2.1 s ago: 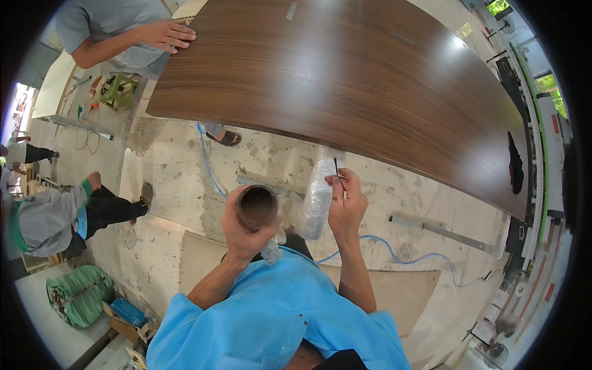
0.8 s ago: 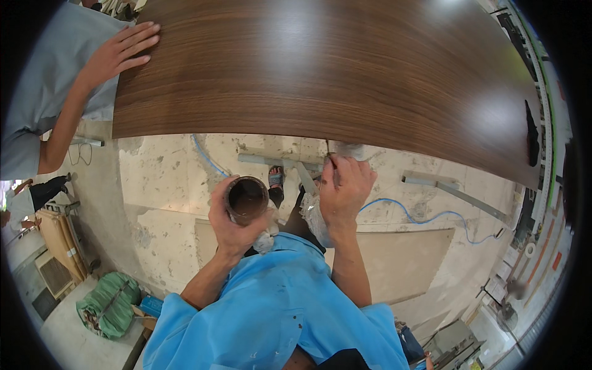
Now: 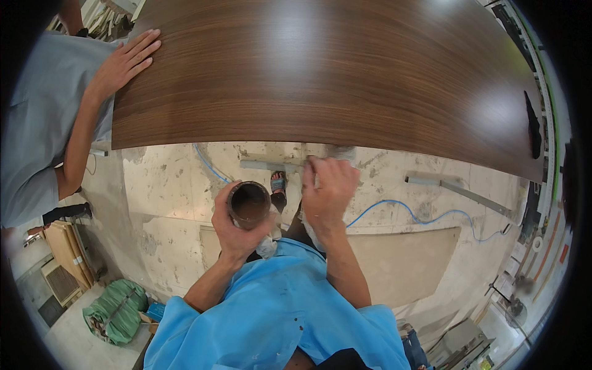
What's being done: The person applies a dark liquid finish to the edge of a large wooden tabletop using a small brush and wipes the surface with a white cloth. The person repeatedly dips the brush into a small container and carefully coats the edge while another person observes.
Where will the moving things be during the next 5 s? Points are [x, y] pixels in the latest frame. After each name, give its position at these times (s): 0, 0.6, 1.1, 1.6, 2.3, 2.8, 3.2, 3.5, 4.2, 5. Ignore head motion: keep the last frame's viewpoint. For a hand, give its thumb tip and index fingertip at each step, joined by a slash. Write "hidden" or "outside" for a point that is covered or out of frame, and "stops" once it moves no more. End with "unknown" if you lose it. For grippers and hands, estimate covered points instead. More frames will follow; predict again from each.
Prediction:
small jar of dark finish: [249, 204] [256, 201] [265, 198] [281, 200] [358, 169] [309, 169] [288, 168] [295, 174] [307, 165] [271, 169]
small thin brush: [309, 160] [337, 164] [350, 165] [356, 165] [404, 182] [357, 186] [330, 194] [321, 192] [343, 187] [402, 114]
white cloth: [267, 245] [274, 242] [282, 241] [295, 244] hidden hidden hidden hidden hidden [276, 243]
left hand: [271, 214]/[237, 183] [277, 212]/[244, 179] [284, 209]/[255, 175] [299, 213]/[273, 176] [365, 187]/[347, 137] [325, 186]/[293, 140] [298, 186]/[261, 139] [303, 187]/[270, 142] [318, 183]/[286, 136] [290, 186]/[255, 146]
right hand: [309, 167]/[311, 162] [335, 170]/[339, 168] [349, 170]/[353, 167] [359, 171]/[363, 169] [411, 191]/[414, 187] [369, 195]/[372, 192] [339, 200]/[343, 201] [335, 200]/[329, 194] [354, 196]/[357, 197] [401, 109]/[388, 114]

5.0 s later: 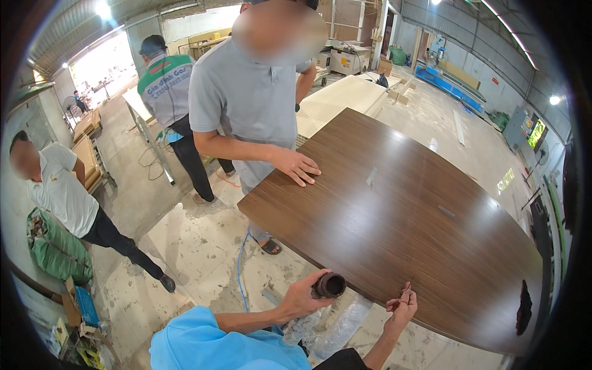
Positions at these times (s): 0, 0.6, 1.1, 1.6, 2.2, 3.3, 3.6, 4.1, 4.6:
small jar of dark finish: [329, 286] [346, 302] [341, 326] stops
small thin brush: [409, 291] [420, 319] [404, 330] [397, 327] [407, 329] [384, 322] [386, 323] [381, 320] [375, 317]
white cloth: [301, 328] [310, 336] [318, 346] [322, 347] [326, 347] stops
left hand: [334, 299]/[329, 270] [349, 313]/[350, 284] [339, 339]/[350, 311] [334, 340]/[349, 314] [337, 341]/[352, 312] [333, 346]/[347, 314] stops
right hand: [409, 288]/[400, 290] [422, 320]/[414, 319] [399, 334]/[399, 331] [396, 329]/[395, 328] [402, 332]/[402, 331] [381, 324]/[381, 324] [382, 322]/[381, 323] [378, 323]/[378, 324] [372, 321]/[372, 322]

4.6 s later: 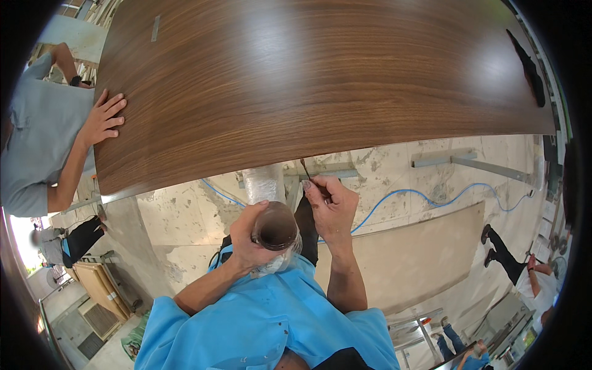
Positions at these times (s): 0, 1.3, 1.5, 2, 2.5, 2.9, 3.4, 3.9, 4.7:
small jar of dark finish: [275, 227] [274, 224] [277, 224] [286, 218] [294, 216] [295, 213] [295, 213] [287, 213] [240, 217]
small thin brush: [308, 174] [351, 161] [389, 155] [386, 155] [412, 155] [411, 155] [407, 156] [362, 162] [297, 188]
white cloth: [277, 263] [277, 262] [280, 261] [287, 257] [296, 255] [297, 253] [297, 253] [294, 253] [270, 257]
left hand: [290, 245]/[263, 202] [296, 239]/[265, 197] [298, 240]/[267, 198] [306, 241]/[277, 188] [315, 233]/[289, 187] [314, 236]/[287, 180] [315, 236]/[285, 180] [309, 230]/[280, 182] [265, 228]/[220, 193]
right hand: [307, 184]/[310, 183] [351, 169]/[350, 171] [383, 161]/[380, 164] [392, 159]/[388, 161] [412, 163]/[405, 167] [408, 162]/[402, 166] [400, 160]/[402, 166] [359, 164]/[365, 166] [294, 189]/[303, 187]

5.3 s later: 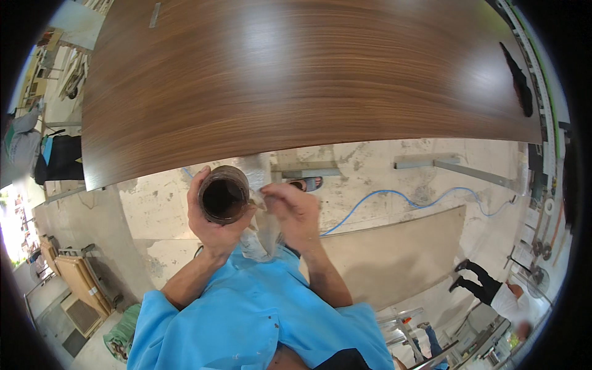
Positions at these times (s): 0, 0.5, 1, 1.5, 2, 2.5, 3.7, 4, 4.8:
small jar of dark finish: [224, 194] [168, 180] [201, 173] [172, 200] [265, 208] [246, 227] [248, 212] stops
small thin brush: [262, 192] [233, 120] [469, 117] [432, 121] [360, 134] [248, 163] [400, 145] [384, 146] [390, 145]
white cloth: [259, 229] [230, 133] [440, 122] [219, 140] [425, 118] [233, 179] [269, 197] [270, 201] [269, 191]
left hand: [252, 207]/[204, 169] [199, 189]/[155, 156] [235, 185]/[187, 144] [206, 210]/[151, 172] [295, 221]/[242, 180] [291, 237]/[209, 202] [271, 226]/[235, 186] [270, 228]/[232, 188] [274, 231]/[236, 189]
right hand: [262, 204]/[264, 183] [234, 158]/[233, 130] [448, 126]/[463, 114] [228, 157]/[227, 134] [432, 126]/[439, 112] [259, 230]/[245, 178] [398, 152]/[397, 148] [383, 153]/[384, 149] [384, 155]/[384, 152]

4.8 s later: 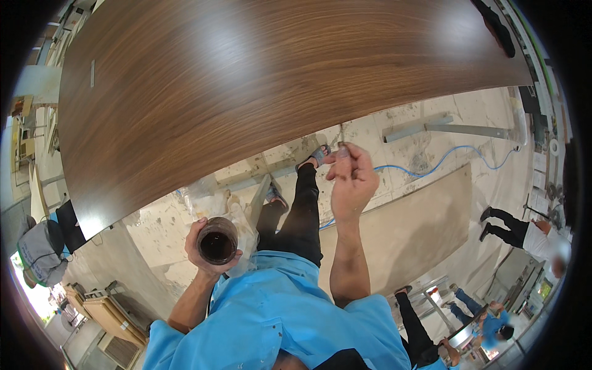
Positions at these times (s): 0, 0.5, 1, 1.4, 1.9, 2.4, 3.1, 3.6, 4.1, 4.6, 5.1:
small jar of dark finish: [217, 241] [220, 242] [220, 242] [224, 241] [228, 243] [232, 243] [225, 243] [225, 242] [247, 229] [263, 222] [262, 230]
small thin brush: [342, 138] [326, 143] [345, 137] [266, 174] [245, 176] [222, 186] [240, 179] [288, 159] [344, 139] [352, 139] [342, 145]
white cloth: [229, 215] [218, 208] [221, 207] [219, 206] [213, 207] [209, 208] [213, 208] [218, 204] [263, 197] [286, 187] [278, 191]
left hand: [244, 251]/[198, 220] [247, 251]/[203, 220] [248, 250]/[203, 221] [253, 249]/[207, 221] [256, 252]/[212, 223] [260, 259]/[212, 224] [255, 261]/[207, 222] [255, 254]/[209, 218] [276, 247]/[233, 203] [291, 245]/[251, 195] [288, 248]/[252, 204]
right hand: [337, 152]/[338, 147] [322, 154]/[320, 154] [342, 144]/[342, 145] [267, 178]/[268, 178] [249, 187]/[253, 187] [228, 197]/[232, 196] [244, 187]/[248, 185] [295, 168]/[297, 167] [348, 148]/[349, 149] [347, 150]/[351, 151] [333, 151]/[338, 153]

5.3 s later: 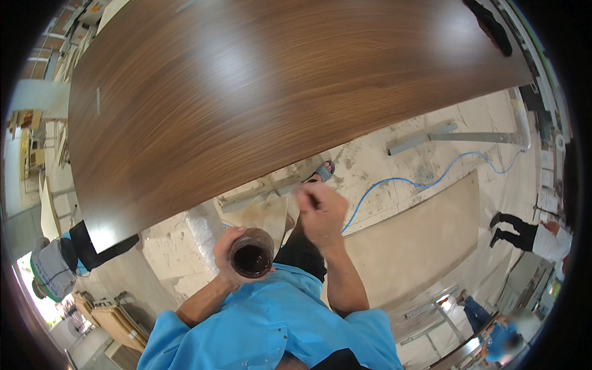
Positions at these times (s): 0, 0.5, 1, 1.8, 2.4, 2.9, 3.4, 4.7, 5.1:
small jar of dark finish: [252, 253] [236, 266] [227, 274] [211, 267] [182, 243] [158, 261] [171, 269] [359, 196] [386, 165]
small thin brush: [302, 183] [272, 189] [235, 196] [234, 223] [239, 172] hidden hidden [448, 142] [481, 151]
white cloth: [264, 216] [246, 234] [232, 241] [234, 269] [218, 184] [237, 132] [271, 140] [383, 242] [400, 218]
left hand: [279, 268]/[241, 230] [263, 278]/[220, 245] [254, 283]/[212, 256] [243, 276]/[194, 251] [204, 253]/[166, 229] [174, 269]/[150, 249] [191, 279]/[157, 254] [380, 199]/[337, 178] [404, 171]/[372, 143]
right hand: [299, 188]/[302, 189] [268, 202]/[272, 202] [234, 211]/[236, 210] [234, 232]/[226, 218] [224, 198]/[220, 172] [246, 154]/[240, 140] [275, 163]/[267, 146] [443, 144]/[437, 132] [471, 152]/[473, 144]

